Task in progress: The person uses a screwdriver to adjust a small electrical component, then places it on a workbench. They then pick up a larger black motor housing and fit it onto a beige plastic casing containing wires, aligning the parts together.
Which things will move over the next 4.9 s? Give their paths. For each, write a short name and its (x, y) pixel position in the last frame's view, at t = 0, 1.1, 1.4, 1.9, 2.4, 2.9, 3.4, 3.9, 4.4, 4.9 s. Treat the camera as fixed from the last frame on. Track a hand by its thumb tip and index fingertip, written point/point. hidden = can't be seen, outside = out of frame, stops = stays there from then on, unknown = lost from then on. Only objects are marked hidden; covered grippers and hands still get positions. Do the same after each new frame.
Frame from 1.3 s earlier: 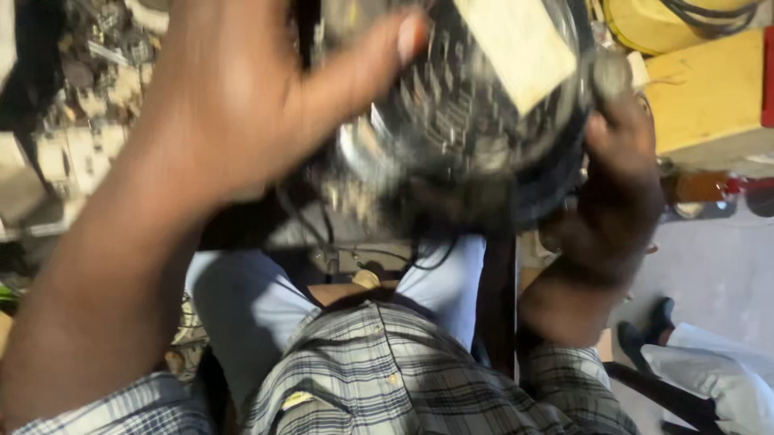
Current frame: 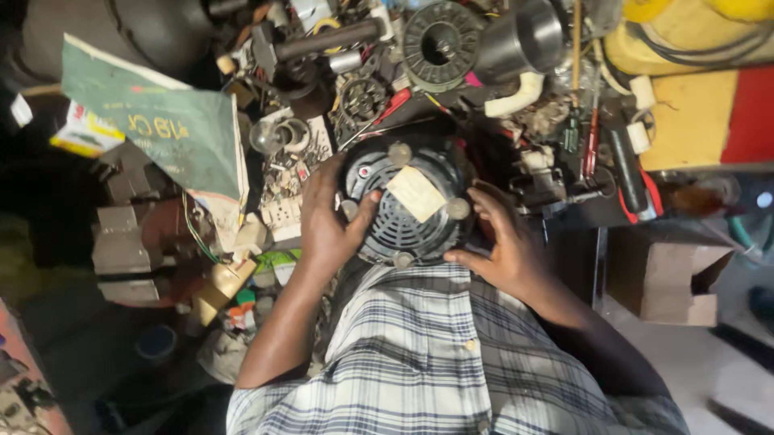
black round motor housing with label: (403, 197) (421, 193) (427, 190) (430, 187) (457, 185) (451, 191) (444, 187) (443, 183) (438, 183) (444, 180)
left hand: (375, 195)/(339, 155) (401, 203)/(343, 152) (407, 206)/(347, 150) (411, 237)/(353, 154) (415, 130)/(424, 109) (405, 137)/(410, 125) (388, 153)/(394, 135) (384, 165)/(388, 138) (363, 165)/(357, 133) (402, 209)/(376, 144)
right hand: (448, 258)/(472, 190) (462, 257)/(502, 165) (469, 220)/(504, 141) (499, 191)/(522, 135) (517, 187)/(540, 129) (520, 187)/(543, 133) (513, 185)/(536, 131) (510, 179)/(532, 128) (510, 174)/(535, 126) (505, 174)/(529, 126)

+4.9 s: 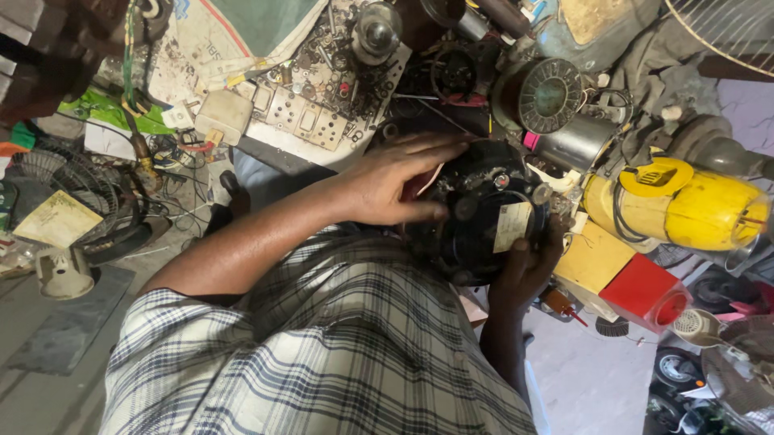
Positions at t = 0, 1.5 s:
black round motor housing with label: (481, 213) (454, 209)
left hand: (440, 214)/(463, 143) (375, 255)/(419, 153)
right hand: (523, 240)/(554, 217) (489, 240)/(530, 207)

